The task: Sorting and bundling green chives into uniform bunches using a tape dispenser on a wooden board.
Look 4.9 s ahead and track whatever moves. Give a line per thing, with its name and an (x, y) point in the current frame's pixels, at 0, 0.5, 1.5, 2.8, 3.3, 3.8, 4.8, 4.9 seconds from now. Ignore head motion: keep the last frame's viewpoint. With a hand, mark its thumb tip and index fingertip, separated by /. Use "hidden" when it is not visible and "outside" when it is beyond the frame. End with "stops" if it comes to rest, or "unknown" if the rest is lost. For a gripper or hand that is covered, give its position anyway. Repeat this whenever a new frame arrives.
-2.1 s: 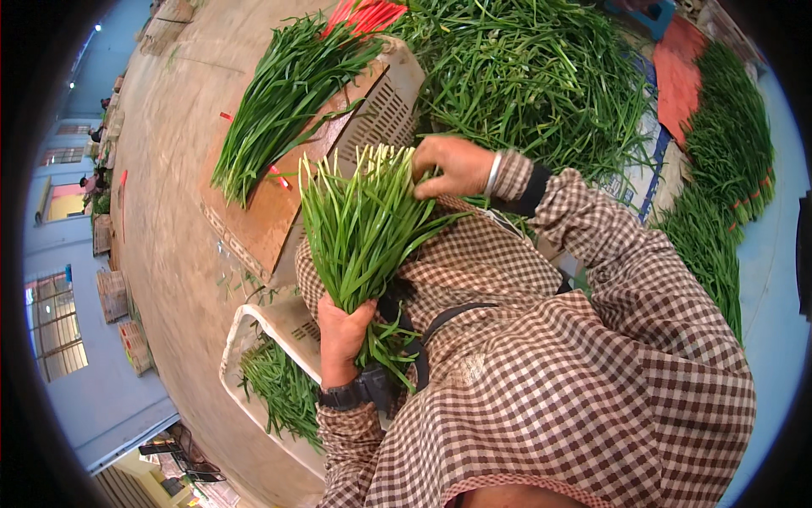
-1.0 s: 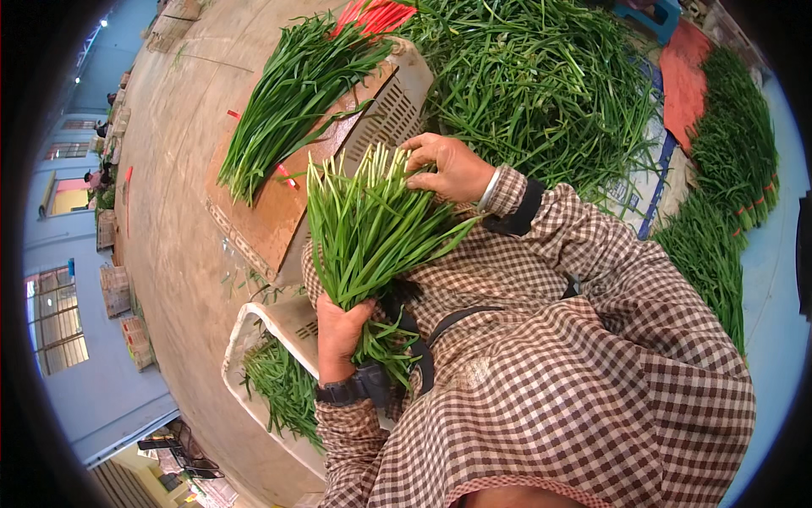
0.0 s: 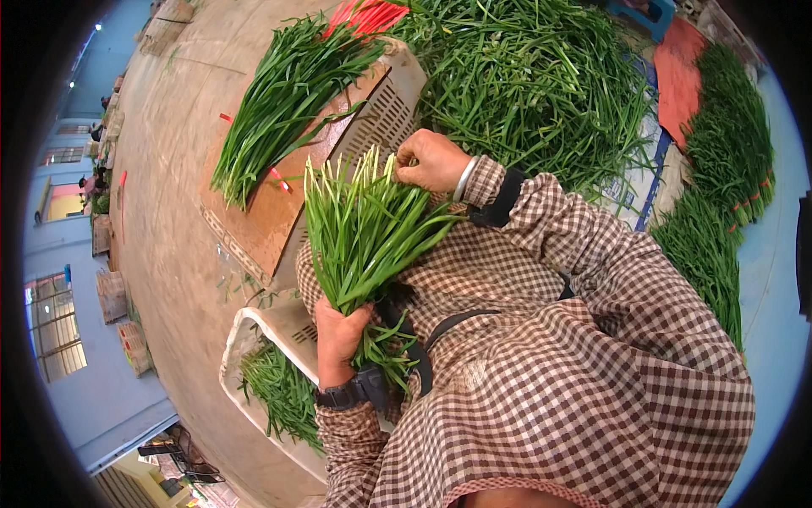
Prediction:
right hand: (396, 179)/(404, 175) (445, 99)/(452, 102) (429, 123)/(429, 114) (479, 94)/(488, 86) (425, 165)/(426, 157) (424, 169)/(425, 157) (405, 161)/(409, 150) (408, 171)/(408, 155)

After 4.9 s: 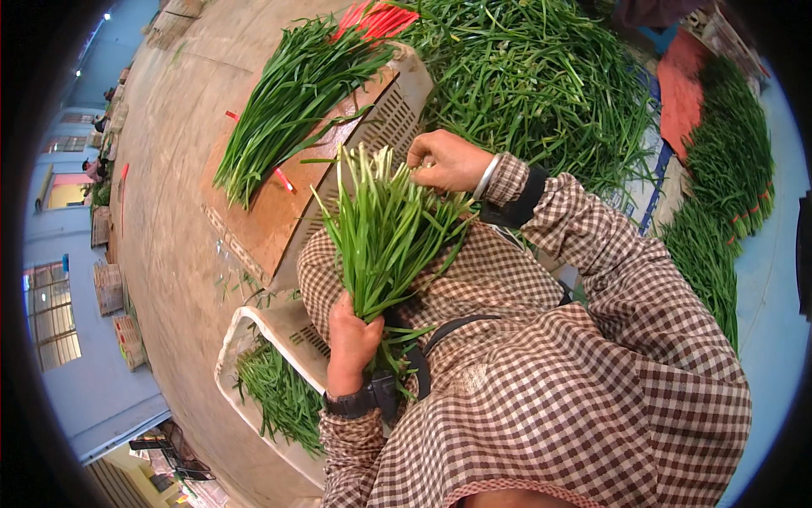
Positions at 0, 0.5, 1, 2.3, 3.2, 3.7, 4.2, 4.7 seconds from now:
left hand: (375, 309)/(371, 289) (353, 294)/(346, 269) (352, 293)/(346, 267) (360, 300)/(347, 264) (362, 295)/(348, 264) (360, 296)/(349, 266) (364, 297)/(351, 264) (360, 300)/(341, 267)
right hand: (415, 176)/(415, 160) (443, 146)/(436, 145) (394, 192)/(406, 171) (393, 166)/(397, 150) (408, 195)/(404, 189) (406, 197)/(402, 189) (413, 189)/(409, 186) (473, 118)/(473, 97)

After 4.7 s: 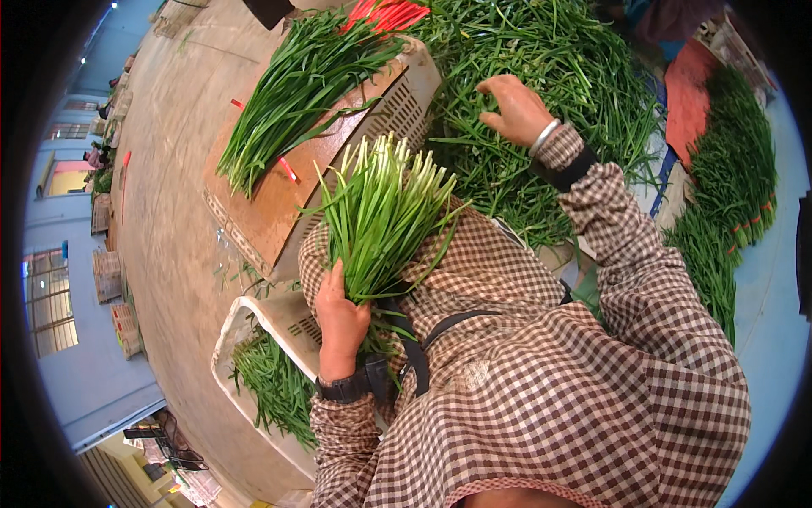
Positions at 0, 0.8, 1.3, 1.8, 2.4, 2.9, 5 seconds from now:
left hand: (361, 292)/(343, 258) (342, 296)/(337, 251) (346, 297)/(338, 252) (346, 292)/(342, 249) (356, 294)/(343, 246) (357, 291)/(346, 245) (351, 287)/(362, 245)
right hand: (481, 115)/(481, 94) (420, 149)/(418, 164) (451, 119)/(452, 128) (404, 139)/(414, 141) (379, 182)/(390, 171) (406, 145)/(416, 151) (508, 72)/(521, 72)

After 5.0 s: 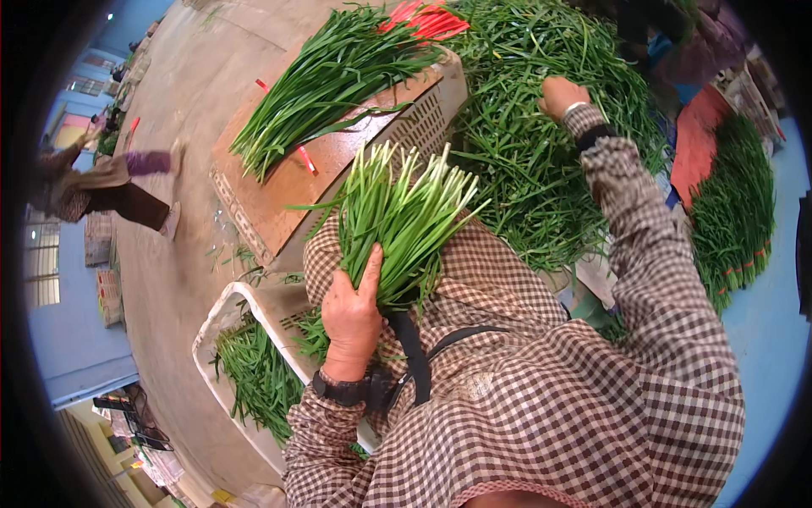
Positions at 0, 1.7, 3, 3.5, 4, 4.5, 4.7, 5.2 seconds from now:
bunch of green chives: (387, 235) (373, 233) (365, 235) (365, 231) (356, 231) stops
left hand: (356, 288)/(375, 247) (360, 273)/(341, 236) (359, 275)/(340, 232) (350, 279)/(337, 231) (339, 284)/(328, 234) (339, 286)/(332, 236) stops
right hand: (535, 96)/(548, 98) (426, 200)/(419, 193) (420, 189)/(418, 184) (481, 82)/(477, 81) (433, 247)/(419, 235) (425, 193)/(429, 198) (420, 204)/(412, 198) (459, 184)/(460, 178)

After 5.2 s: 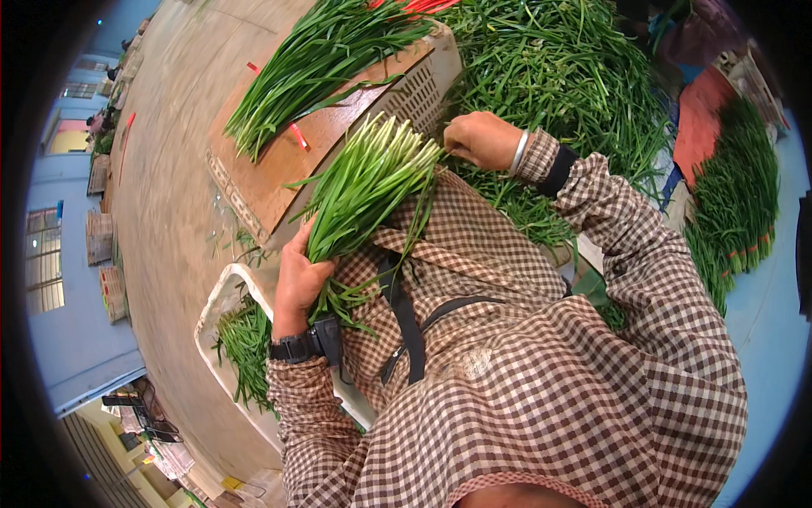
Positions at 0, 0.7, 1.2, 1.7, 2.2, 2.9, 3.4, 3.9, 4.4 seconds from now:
bunch of green chives: (351, 201) (348, 204) (348, 203) (352, 201) (361, 203) (356, 205) (371, 209) (373, 227) (370, 238)
left hand: (331, 262)/(325, 214) (333, 257)/(329, 213) (333, 259)/(327, 213) (330, 258)/(329, 215) (331, 262)/(330, 210) (330, 263)/(331, 208) (332, 266)/(356, 218) (330, 257)/(350, 223) (326, 259)/(323, 226)
right hand: (453, 153)/(454, 147) (434, 174)/(427, 165) (436, 174)/(430, 167) (453, 144)/(456, 146) (507, 113)/(501, 103) (484, 196)/(483, 190) (459, 148)/(446, 121) (445, 220)/(436, 193) (456, 250)/(439, 226)

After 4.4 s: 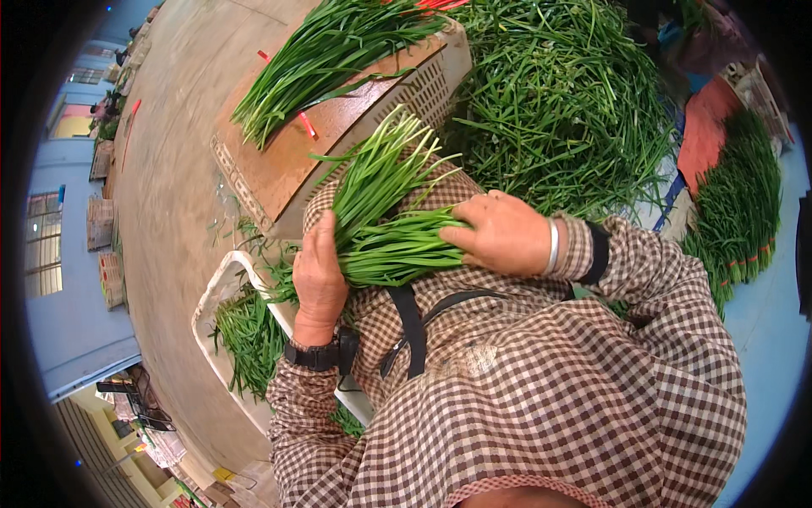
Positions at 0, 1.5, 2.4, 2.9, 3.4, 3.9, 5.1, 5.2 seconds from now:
bunch of green chives: (378, 229) (395, 241) (394, 244) (396, 240) (346, 229) (469, 80) (308, 108) (297, 85)
left hand: (332, 248)/(330, 214) (342, 250)/(363, 217) (343, 253)/(348, 219) (337, 255)/(348, 219) (312, 219)/(314, 192) (285, 93)/outside (342, 176)/(375, 121) (354, 147)/(370, 125)
right hand: (466, 245)/(450, 220) (497, 180)/(488, 178) (482, 229)/(482, 217) (485, 145)/(480, 112) (360, 267)/(328, 199) (449, 61)/(419, 57) (282, 48)/(268, 93) (310, 22)/(294, 76)

